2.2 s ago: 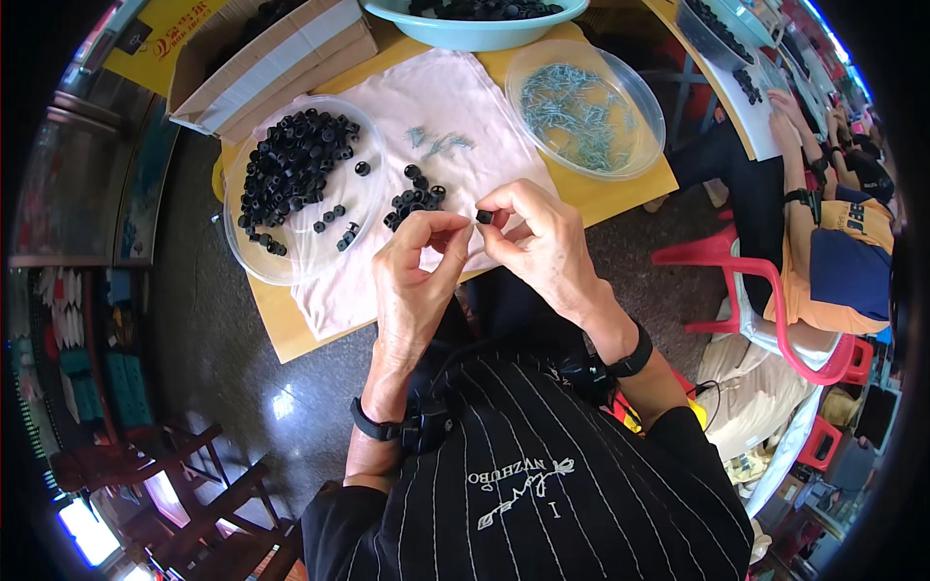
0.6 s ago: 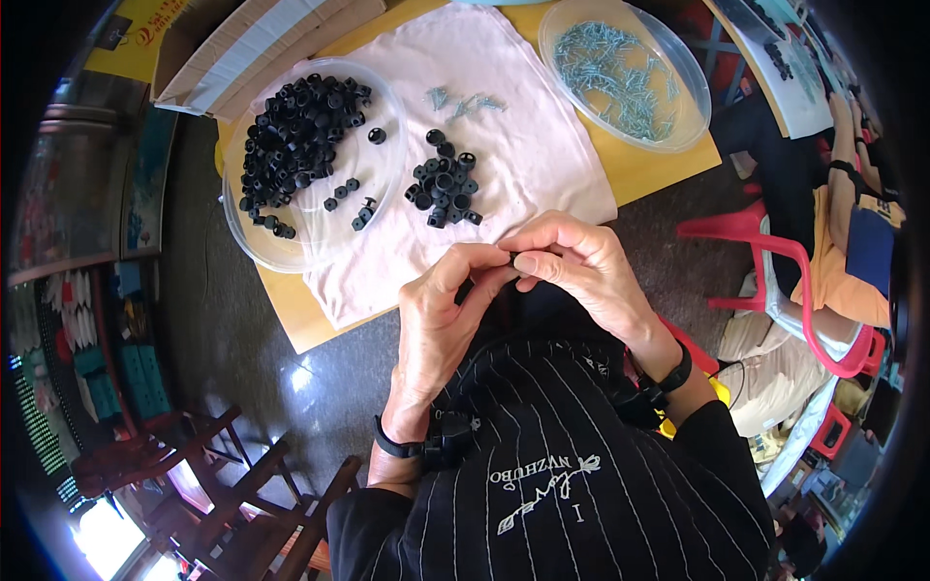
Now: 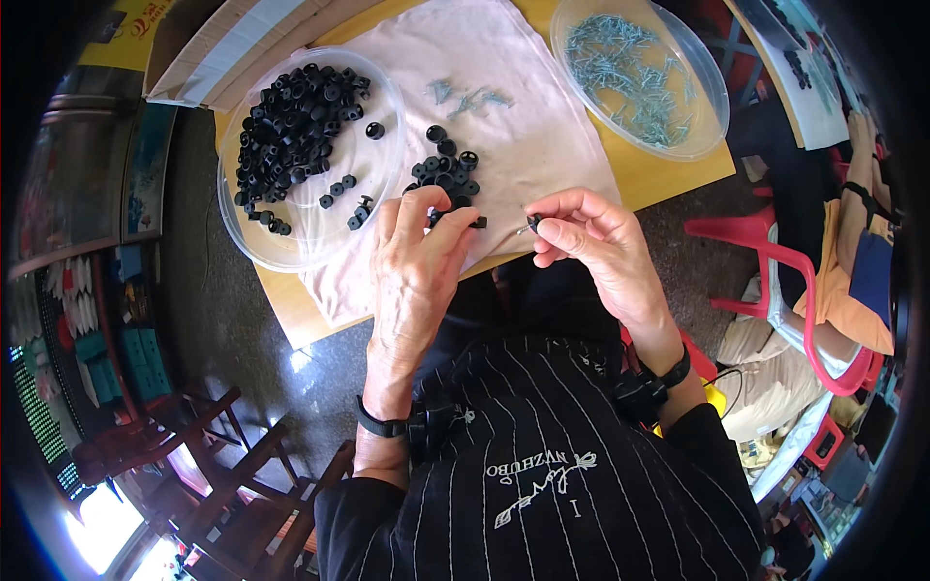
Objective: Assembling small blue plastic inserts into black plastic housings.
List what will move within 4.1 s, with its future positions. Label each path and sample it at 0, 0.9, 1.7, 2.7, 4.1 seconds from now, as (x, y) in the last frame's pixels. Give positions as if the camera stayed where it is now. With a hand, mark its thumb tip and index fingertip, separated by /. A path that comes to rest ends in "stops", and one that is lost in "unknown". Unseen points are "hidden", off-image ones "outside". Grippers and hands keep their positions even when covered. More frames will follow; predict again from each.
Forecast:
black plastic housing: (535, 222) (536, 267) (519, 241) (512, 231) (530, 201)
black plastic housing: (434, 216) (512, 259) (490, 243) (498, 242) (522, 204)
thin metal pin: (520, 229) (520, 281) hidden hidden hidden
left hand: (463, 239)/(467, 213) (503, 278)/(490, 235) (474, 264)/(470, 223) (493, 261)/(484, 227) (516, 226)/(504, 201)
right hand: (548, 227)/(533, 214) (553, 281)/(540, 253) (527, 257)/(524, 221) (529, 244)/(514, 220) (538, 218)/(543, 188)

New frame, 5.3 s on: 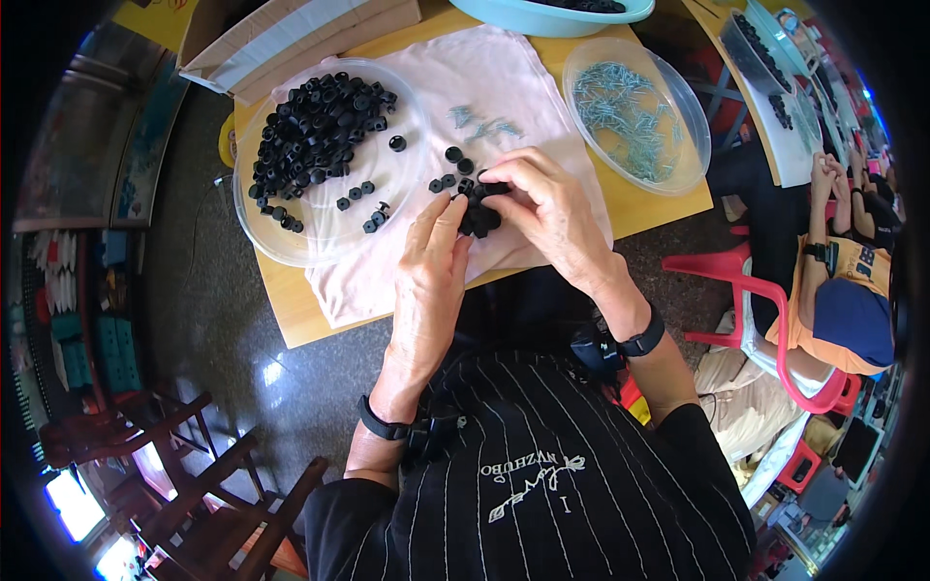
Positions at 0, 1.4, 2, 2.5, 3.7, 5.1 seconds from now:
black plastic housing: (497, 187) (552, 199) (555, 204) (557, 212) hidden (570, 208)
black plastic housing: (484, 189) (543, 194) (539, 197) (539, 197) hidden hidden
tangle of small bluish springs: hidden hidden (499, 133) (488, 126) (508, 142) (498, 175)
left hand: (461, 241)/(462, 198) (475, 157)/(478, 146) (487, 139)/(488, 133) (480, 123)/(478, 122) (497, 156)/(492, 138) (472, 166)/(479, 168)
right hand: (493, 207)/(490, 182) (553, 210)/(552, 187) (553, 220)/(559, 199) (566, 224)/(559, 201) (511, 164)/(515, 155) (509, 193)/(522, 174)

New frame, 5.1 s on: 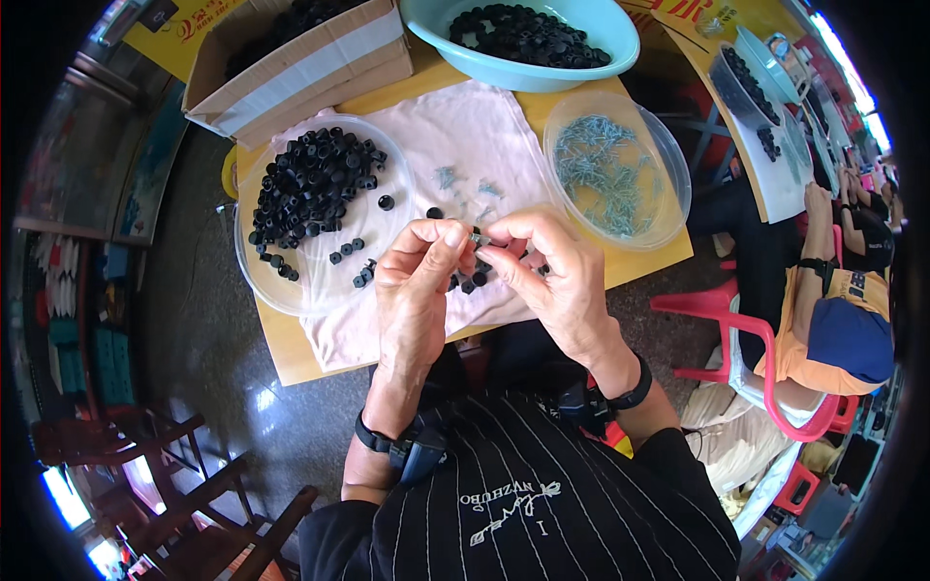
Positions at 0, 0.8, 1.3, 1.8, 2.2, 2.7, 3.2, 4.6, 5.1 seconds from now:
tangle of small bluish springs: (477, 238) (489, 250) (496, 255) (500, 243) (500, 246) (494, 248) (496, 265) (488, 264) (494, 269)
left hand: (452, 231)/(460, 231) (470, 251)/(473, 237) (490, 267)/(481, 255) (483, 253)/(498, 263) (488, 257)/(486, 250) (487, 260)/(477, 252) (476, 276)/(496, 279) (478, 274)/(483, 258) (483, 280)/(475, 262)
right hand: (487, 255)/(499, 237) (504, 269)/(504, 262) (510, 270)/(509, 267) (520, 245)/(527, 242) (513, 250)/(517, 251) (506, 260)/(511, 264) (513, 270)/(515, 265) (504, 271)/(489, 279) (507, 276)/(517, 277)

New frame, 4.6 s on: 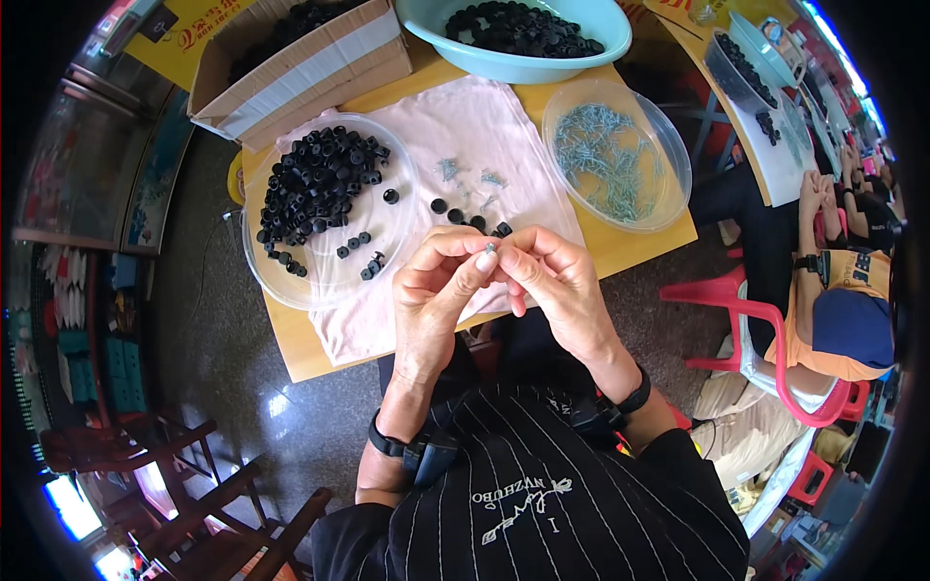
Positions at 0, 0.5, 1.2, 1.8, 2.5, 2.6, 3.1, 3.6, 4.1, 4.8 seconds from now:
tangle of small bluish springs: (491, 248) (497, 254) (496, 345) (497, 371) (480, 351) (481, 353) (479, 351) (478, 355) (473, 358) (473, 361)
left hand: (481, 259)/(485, 243) (487, 266)/(478, 248) (478, 349)/(496, 352) (482, 372)/(480, 368) (476, 361)/(465, 349) (473, 360)/(464, 351) (471, 364)/(469, 352) (466, 366)/(464, 351) (456, 362)/(467, 359) (459, 362)/(468, 362)
right hand: (507, 254)/(493, 264) (510, 260)/(520, 261) (513, 345)/(518, 341) (510, 372)/(508, 371) (498, 363)/(493, 355) (497, 363)/(494, 356) (497, 353)/(497, 348) (494, 357)/(497, 350) (490, 358)/(485, 355) (488, 361)/(489, 357)

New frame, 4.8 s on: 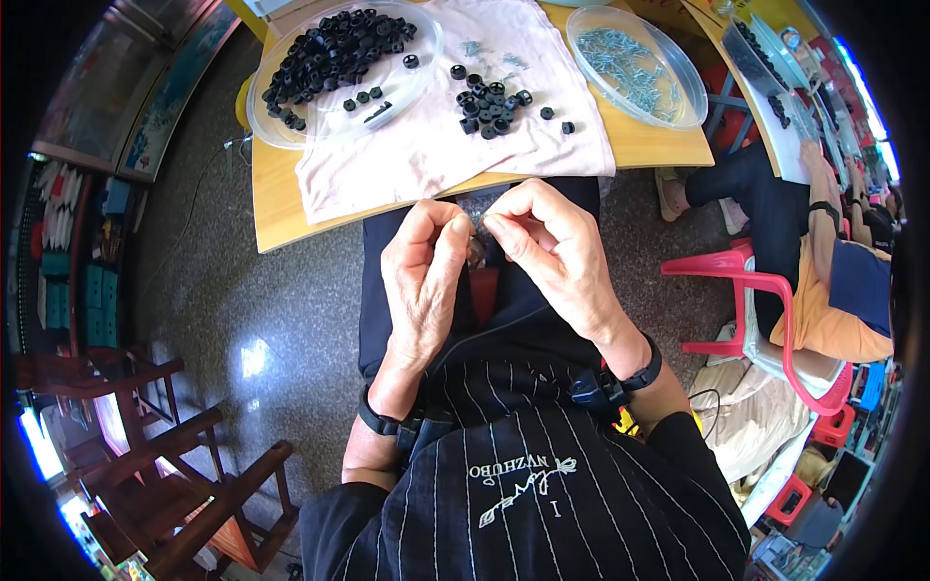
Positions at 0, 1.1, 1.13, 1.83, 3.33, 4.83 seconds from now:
tangle of small bluish springs: (478, 225) (489, 224) (488, 222) (478, 207) (480, 207) (493, 207)
left hand: (462, 222)/(472, 230) (474, 224)/(479, 226) (469, 221)/(478, 227) (468, 218)/(459, 194) (471, 221)/(460, 207) (485, 221)/(486, 211)
right hand: (497, 224)/(498, 223) (508, 211)/(503, 248) (509, 210)/(499, 244) (500, 215)/(504, 204) (498, 214)/(499, 202) (507, 196)/(497, 203)

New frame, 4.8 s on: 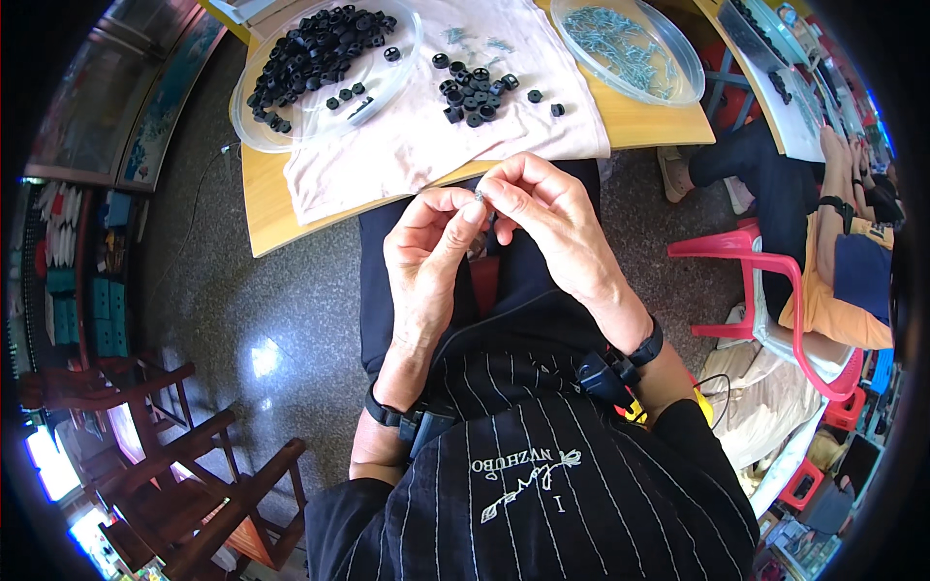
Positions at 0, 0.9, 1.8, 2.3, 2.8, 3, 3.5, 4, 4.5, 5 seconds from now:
tangle of small bluish springs: (481, 198) (472, 200) (463, 203) (461, 198) (464, 198) (464, 195) (456, 194) (457, 192) (477, 175) hidden
left hand: (474, 212)/(476, 203) (460, 211)/(453, 201) (458, 220)/(453, 204) (456, 213)/(447, 203) (458, 219)/(456, 212) (463, 218)/(457, 208) (453, 214)/(456, 208) (451, 207)/(455, 195) (445, 196)/(442, 187) (424, 137)/(420, 135)
right hand: (495, 186)/(485, 194) (487, 206)/(489, 198) (484, 211)/(474, 215) (485, 205)/(481, 191) (483, 213)/(478, 202) (482, 212)/(486, 199) (475, 216)/(476, 198) (474, 210)/(481, 198) (493, 190)/(491, 195) (534, 149)/(542, 142)

